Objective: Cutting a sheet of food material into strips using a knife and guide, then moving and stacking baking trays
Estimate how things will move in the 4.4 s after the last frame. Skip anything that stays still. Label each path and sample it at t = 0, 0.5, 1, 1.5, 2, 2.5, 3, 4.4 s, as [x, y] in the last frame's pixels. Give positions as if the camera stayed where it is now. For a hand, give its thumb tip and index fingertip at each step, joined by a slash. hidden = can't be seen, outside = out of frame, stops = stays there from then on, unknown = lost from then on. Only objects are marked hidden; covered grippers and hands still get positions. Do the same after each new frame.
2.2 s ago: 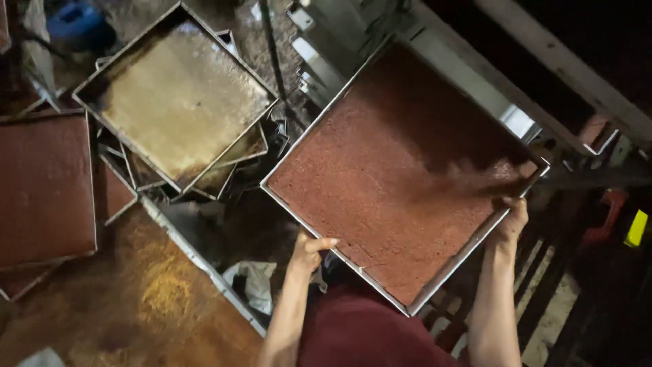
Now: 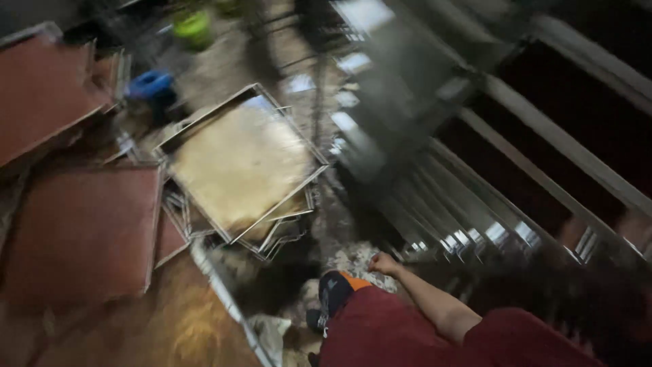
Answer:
square metal baking tray: [81, 234] [81, 234] [81, 234] [81, 234] [92, 238] [122, 269] [131, 330] outside
brown square cake sheet: [81, 234] [81, 234] [81, 234] [81, 234] [94, 238] [127, 268] [139, 323] hidden
right hand: [365, 267]/[367, 270] [333, 236]/[338, 237] [329, 247]/[331, 245] [240, 294]/[243, 291] [212, 266]/[214, 262] [204, 223]/[205, 221] [219, 242]/[224, 245] [203, 338]/[189, 338]

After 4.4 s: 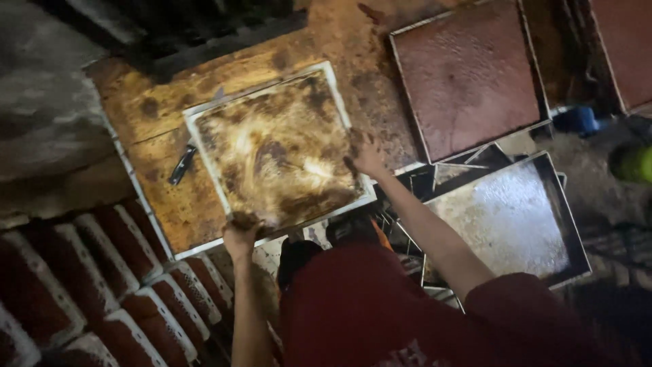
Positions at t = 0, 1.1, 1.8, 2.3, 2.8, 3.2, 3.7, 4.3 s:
square metal baking tray: [277, 151] [455, 125] [538, 253] [510, 221] stops
brown square cake sheet: hidden [279, 156] [279, 156] [279, 156] [279, 149] [279, 148] [267, 104] [285, 159]
left hand: [265, 227]/[243, 226] [322, 211]/[318, 202] [251, 215]/[247, 212] [227, 238]/[215, 242] [220, 146]/[206, 164] [226, 144]/[212, 149] [200, 149]/[190, 144] [256, 205]/[236, 209]
right hand: [343, 159]/[345, 144] [503, 171]/[504, 168] [468, 299]/[465, 298] [381, 164]/[384, 158] [312, 105]/[323, 104] [310, 112]/[320, 106] [344, 98]/[352, 79] [348, 165]/[357, 155]

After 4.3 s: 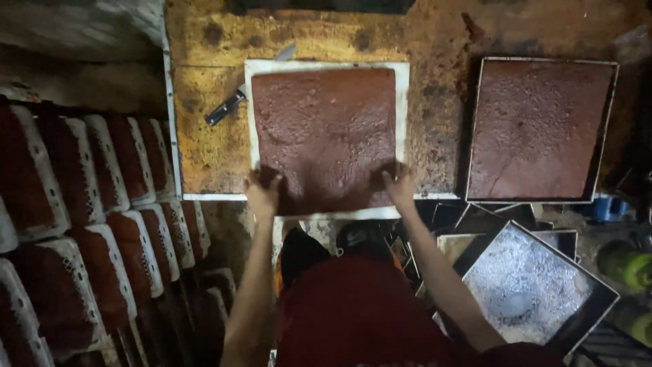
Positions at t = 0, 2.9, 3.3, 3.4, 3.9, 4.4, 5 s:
dark seven-slat cutting guide: hidden hidden outside outside [306, 133] [333, 133] [334, 130]

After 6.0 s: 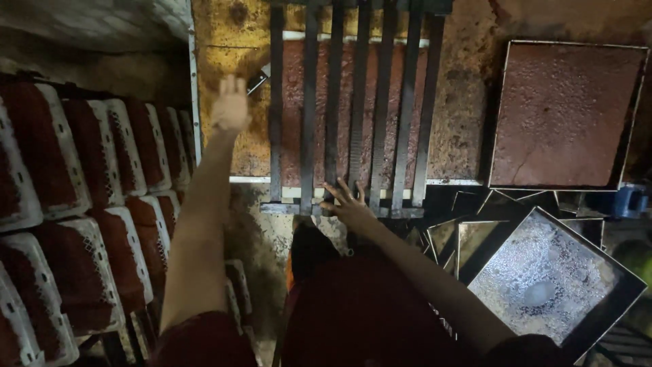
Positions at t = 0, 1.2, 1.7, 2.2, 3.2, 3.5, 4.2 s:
black-handled knife: [257, 82] [299, 57] [295, 138] [291, 229] [314, 76] [309, 170] [298, 221]
dark seven-slat cutting guide: [354, 107] [353, 106] [352, 111] [350, 109] [346, 110] [344, 113] [342, 114]
left hand: [241, 109]/[207, 74] [294, 67]/[292, 71] [299, 141]/[294, 147] [288, 243]/[284, 247] [317, 98]/[315, 91] [309, 187]/[308, 187] [304, 227]/[293, 222]
right hand: [337, 210]/[317, 202] [312, 195]/[312, 141] [315, 186]/[310, 145] [310, 193]/[310, 147] [327, 191]/[330, 145] [333, 180]/[328, 149] [334, 194]/[335, 147]

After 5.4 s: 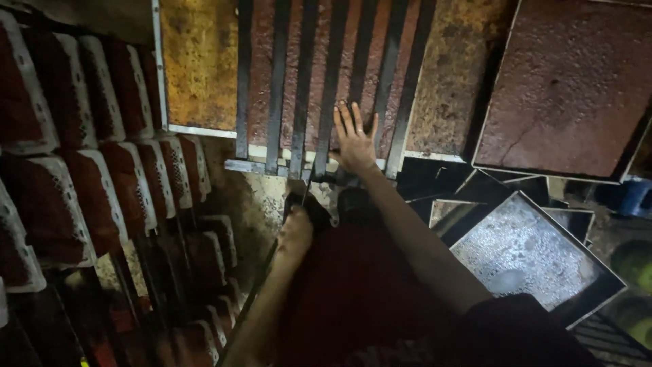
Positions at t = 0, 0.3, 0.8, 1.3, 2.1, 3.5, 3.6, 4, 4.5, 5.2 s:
black-handled knife: [304, 199] [300, 140] [350, 21] [332, 179] [309, 205] [378, 84] [369, 111] [357, 186] [353, 194] [344, 192]
left hand: [297, 213]/[296, 214] [304, 169]/[296, 154] [348, 40]/[354, 42] [326, 191]/[320, 179] [306, 223]/[299, 213] [378, 100]/[374, 100] [370, 132]/[367, 132] [358, 191]/[348, 193] [351, 217]/[343, 206] [347, 220]/[339, 216]
right hand: [332, 156]/[334, 110] [343, 160]/[345, 107] [349, 160]/[359, 112] [363, 135]/[357, 113] [387, 150]/[408, 130] [380, 165]/[387, 126] [379, 165]/[385, 124] stops

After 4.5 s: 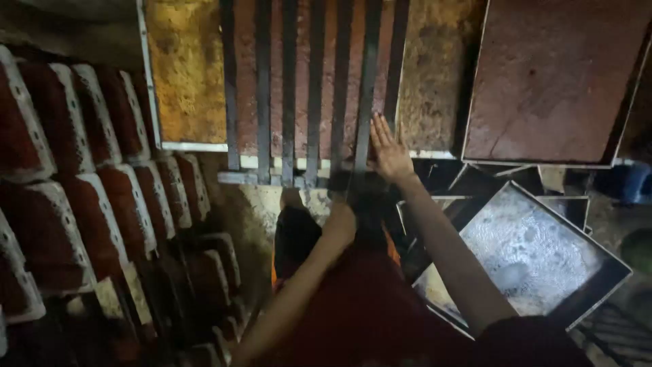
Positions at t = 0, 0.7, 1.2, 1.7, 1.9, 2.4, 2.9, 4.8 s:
white square cutting board: [312, 80] [312, 80] [312, 80] [312, 80] [312, 80] [308, 74] [317, 75] [286, 66]
brown square cake sheet: [312, 77] [312, 77] [312, 77] [312, 77] [312, 77] [307, 75] [316, 73] [283, 67]
black-handled knife: [347, 194] [335, 193] [140, 187] [45, 169] [115, 112] [149, 63] [157, 70] [157, 70]
dark seven-slat cutting guide: [315, 75] [313, 68] [315, 74] outside outside outside stops
left hand: [347, 217]/[339, 207] [343, 221]/[335, 217] [180, 193]/[172, 198] [120, 181]/[108, 184] [164, 129]/[154, 134] [189, 86]/[173, 82] [236, 48]/[238, 52] unknown
right hand: [369, 162]/[371, 120] [367, 162]/[369, 120] [297, 183]/[272, 178] outside outside [332, 91]/[338, 112] [363, 135]/[347, 148] unknown

